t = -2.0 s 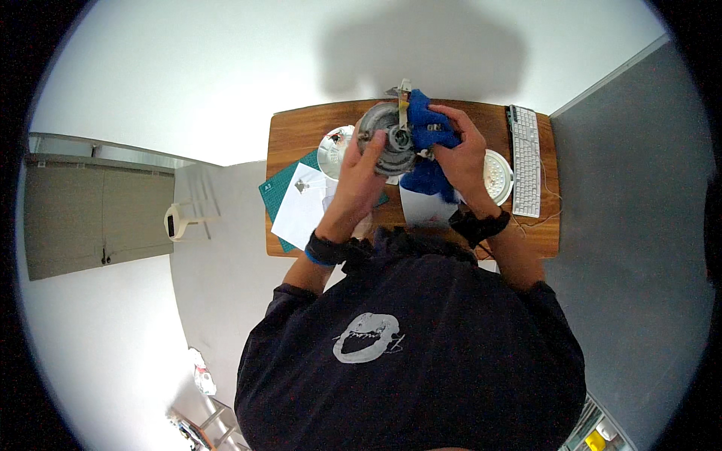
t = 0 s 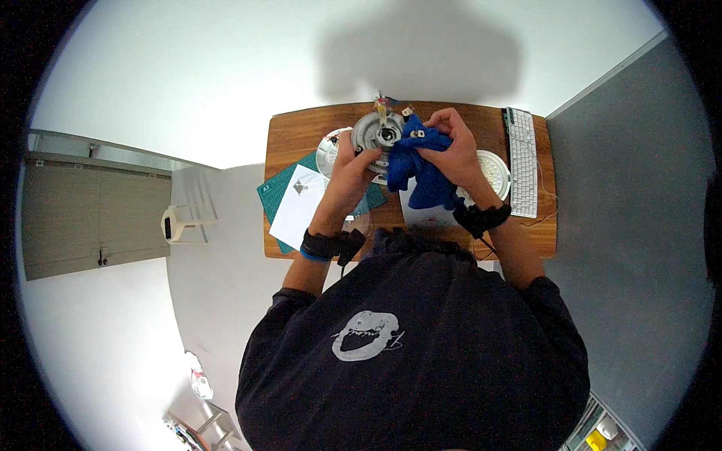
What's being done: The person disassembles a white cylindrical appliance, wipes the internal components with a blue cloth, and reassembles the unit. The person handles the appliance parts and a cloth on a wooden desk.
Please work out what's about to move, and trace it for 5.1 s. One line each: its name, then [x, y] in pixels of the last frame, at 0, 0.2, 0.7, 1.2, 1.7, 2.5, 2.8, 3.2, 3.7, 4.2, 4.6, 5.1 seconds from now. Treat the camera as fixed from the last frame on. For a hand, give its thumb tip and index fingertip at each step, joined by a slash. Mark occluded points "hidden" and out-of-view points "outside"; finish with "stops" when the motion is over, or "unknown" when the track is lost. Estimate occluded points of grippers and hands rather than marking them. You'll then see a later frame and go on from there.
round metal heating plate: [380, 138] [382, 136] [380, 134] [377, 132] [378, 141] [360, 141] [362, 142] [353, 152] [361, 150] [362, 149] [354, 153] [350, 143]
blue cloth: [420, 161] [421, 161] [410, 163] [405, 167] [405, 174] [388, 174] [389, 180] [426, 163] [391, 189] [396, 180] [405, 182] [379, 181]
left hand: [378, 147]/[371, 131] [384, 146]/[374, 131] [375, 139]/[369, 113] [379, 146]/[364, 119] [357, 134]/[377, 130] [342, 139]/[360, 132] [343, 143]/[365, 138] [324, 146]/[347, 131] [337, 145]/[339, 136] [333, 144]/[353, 131] [327, 146]/[339, 134] [334, 154]/[339, 145]
right hand: [417, 152]/[426, 122] [416, 146]/[433, 124] [421, 171]/[417, 145] [396, 180]/[391, 149] [404, 187]/[392, 161] [393, 190]/[381, 160] [391, 187]/[379, 159] [431, 150]/[435, 128] [390, 187]/[383, 162] [398, 179]/[390, 157] [405, 168]/[402, 146] [381, 186]/[373, 168]

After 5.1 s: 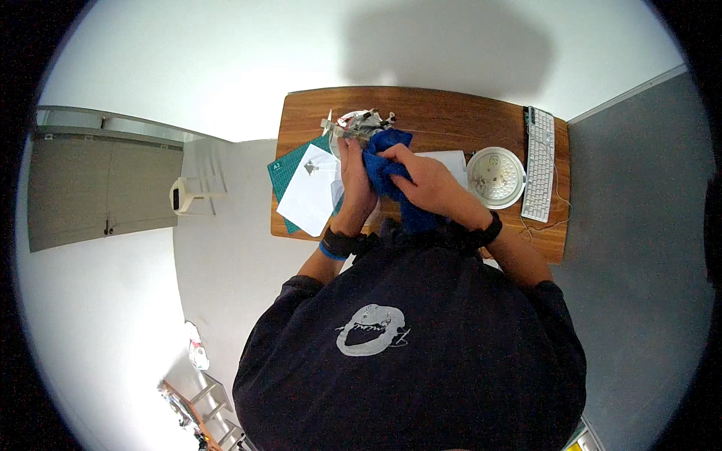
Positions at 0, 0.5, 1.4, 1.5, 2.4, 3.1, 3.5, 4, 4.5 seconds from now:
round metal heating plate: [364, 127] [370, 137] [398, 139] [397, 137] [382, 136] [388, 174] [367, 161] [370, 158] [373, 174]
blue cloth: [390, 169] [437, 162] [428, 137] [433, 121] [405, 140] [404, 165] [400, 172] [390, 162] [411, 131]
left hand: [347, 138]/[352, 128] [333, 133]/[358, 120] [373, 131]/[393, 135] [370, 131]/[393, 129] [391, 159]/[395, 142] [379, 176]/[381, 155] [335, 163]/[364, 149] [346, 159]/[372, 143] [359, 168]/[380, 142]
right hand: [392, 175]/[386, 155] [450, 128]/[446, 120] [417, 153]/[426, 131] [417, 152]/[429, 132] [400, 174]/[398, 156] [405, 156]/[407, 141] [400, 155]/[399, 143] [384, 169]/[383, 143] [404, 178]/[386, 168]

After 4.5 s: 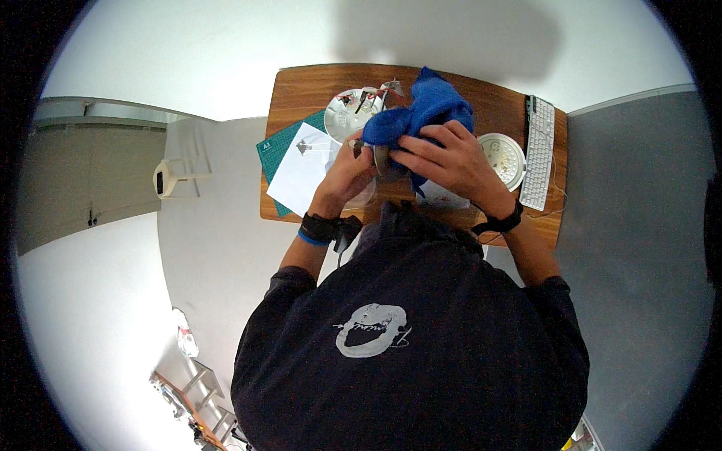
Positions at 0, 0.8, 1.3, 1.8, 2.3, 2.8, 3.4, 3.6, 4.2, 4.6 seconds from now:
round metal heating plate: [382, 158] [395, 128] [400, 142] [401, 140] [395, 129] [396, 118] [391, 114] [379, 111] stops
blue cloth: [426, 115] [421, 156] [440, 142] [443, 160] [445, 161] [437, 174] [423, 160] [418, 171] [439, 150] [448, 175]
left hand: [369, 152]/[388, 124] [398, 141]/[395, 105] [409, 171]/[396, 111] [405, 159]/[391, 106] [398, 156]/[379, 94] [412, 149]/[375, 87] [398, 144]/[369, 92] [386, 138]/[352, 92] [400, 141]/[364, 90] [393, 137]/[361, 91]
right hand: [416, 165]/[398, 153] [422, 143]/[426, 121] [433, 167]/[420, 147] [434, 166]/[435, 140] [440, 147]/[440, 124] [437, 149]/[440, 134] [419, 148]/[421, 130] [415, 166]/[413, 149] [432, 131]/[443, 122] [447, 143]/[445, 128]

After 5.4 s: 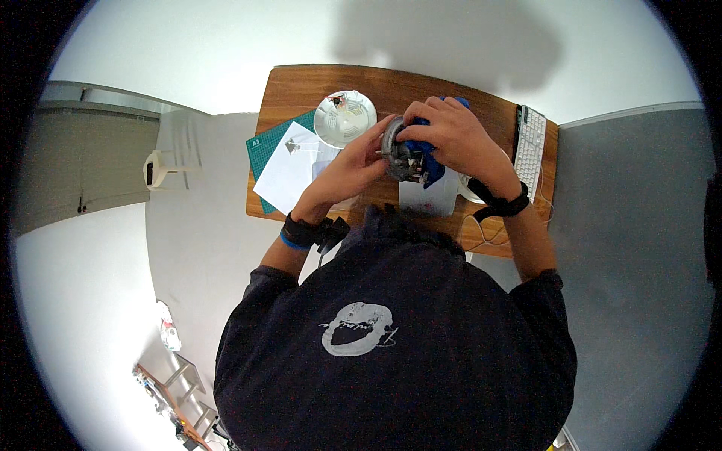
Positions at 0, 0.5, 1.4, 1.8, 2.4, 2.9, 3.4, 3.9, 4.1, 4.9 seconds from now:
round metal heating plate: [399, 151] [404, 154] [402, 130] [405, 163] [406, 148] [400, 161] [400, 135] [381, 120] [399, 120] [398, 146]
blue cloth: [429, 147] [429, 150] [420, 152] [419, 148] [442, 149] [422, 153] [441, 138] [476, 139] [458, 147] [445, 157]
left hand: [391, 163]/[396, 116] [392, 162]/[401, 116] [389, 135]/[396, 110] [393, 142]/[402, 124] [389, 141]/[402, 126] [391, 148]/[399, 134] [379, 133]/[389, 115] [354, 120]/[361, 105] [364, 120]/[372, 102] [382, 126]/[397, 127]
right hand: [426, 140]/[406, 134] [425, 144]/[410, 138] [432, 137]/[416, 130] [433, 131]/[422, 120] [447, 132]/[438, 119] [431, 139]/[416, 131] [450, 124]/[450, 107] [489, 110]/[490, 104] [444, 123]/[444, 108] [433, 138]/[432, 129]

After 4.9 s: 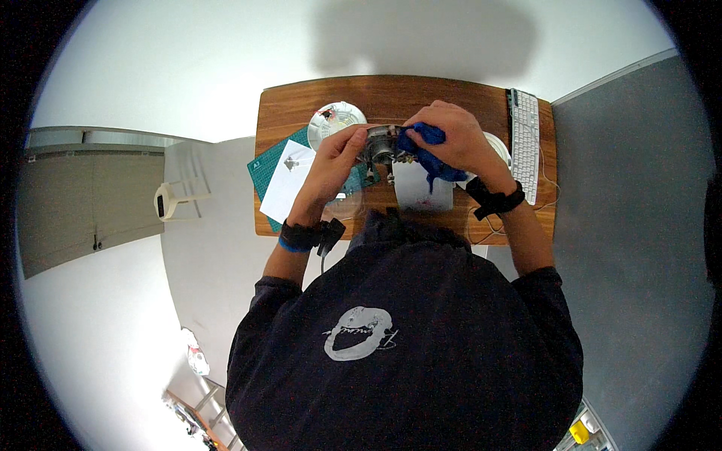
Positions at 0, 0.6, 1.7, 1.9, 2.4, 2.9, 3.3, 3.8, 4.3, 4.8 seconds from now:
round metal heating plate: [381, 148] [388, 150] [379, 126] [377, 130] [379, 128] [382, 128] [365, 127] [328, 142] [322, 148] [332, 146]
blue cloth: [429, 151] [432, 160] [409, 156] [415, 150] [425, 154] [418, 165] [425, 168] [446, 100] [391, 107] [391, 107]
left hand: [362, 131]/[379, 129] [363, 135]/[382, 135] [352, 117]/[376, 109] [350, 124]/[376, 116] [352, 127]/[368, 120] [357, 125]/[379, 126] [339, 130]/[357, 130] [318, 147]/[325, 149] [317, 151]/[321, 154] [331, 155]/[333, 158]
right hand: [414, 134]/[411, 126] [424, 152]/[423, 139] [414, 152]/[405, 137] [414, 151]/[407, 134] [436, 120]/[430, 116] [415, 121]/[398, 125] [424, 138]/[414, 142] [460, 70]/[452, 73] [410, 89]/[407, 87] [412, 182]/[400, 158]

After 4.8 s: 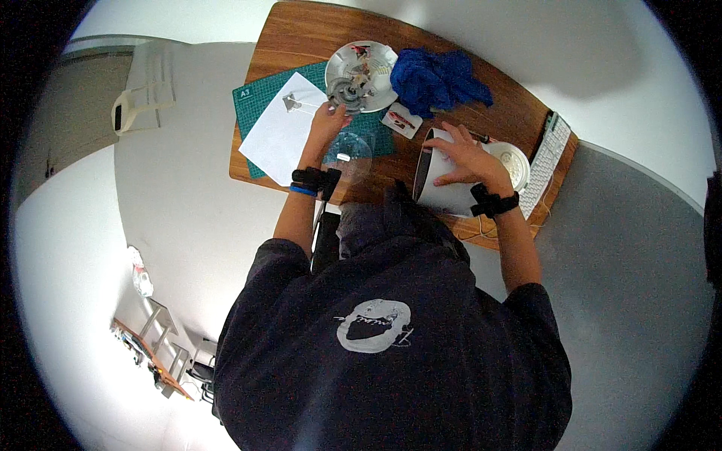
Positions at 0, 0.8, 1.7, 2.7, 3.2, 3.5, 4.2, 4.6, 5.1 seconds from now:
blue cloth: [435, 81] [435, 81] [435, 81] [435, 81] [457, 86] [536, 170] [466, 168] [461, 164] [460, 165]
white cylindrical pot body: [448, 175] [477, 175] [447, 151] [456, 143] [453, 148] [454, 150] [445, 156] [444, 158] [446, 152]
left hand: [344, 104]/[343, 105] [424, 156]/[420, 136] [408, 138]/[417, 117] [422, 148]/[414, 110] [415, 142]/[418, 110] [416, 137]/[428, 110] [434, 131]/[442, 109] [431, 132]/[442, 109] [443, 112]/[429, 103]
right hand: [437, 179]/[432, 145] [500, 218]/[519, 195] [488, 193]/[491, 184] [461, 99]/[455, 68] [491, 114]/[490, 97] [544, 159]/[538, 133] [459, 152]/[472, 121] [460, 143]/[476, 118] [443, 160]/[464, 119]

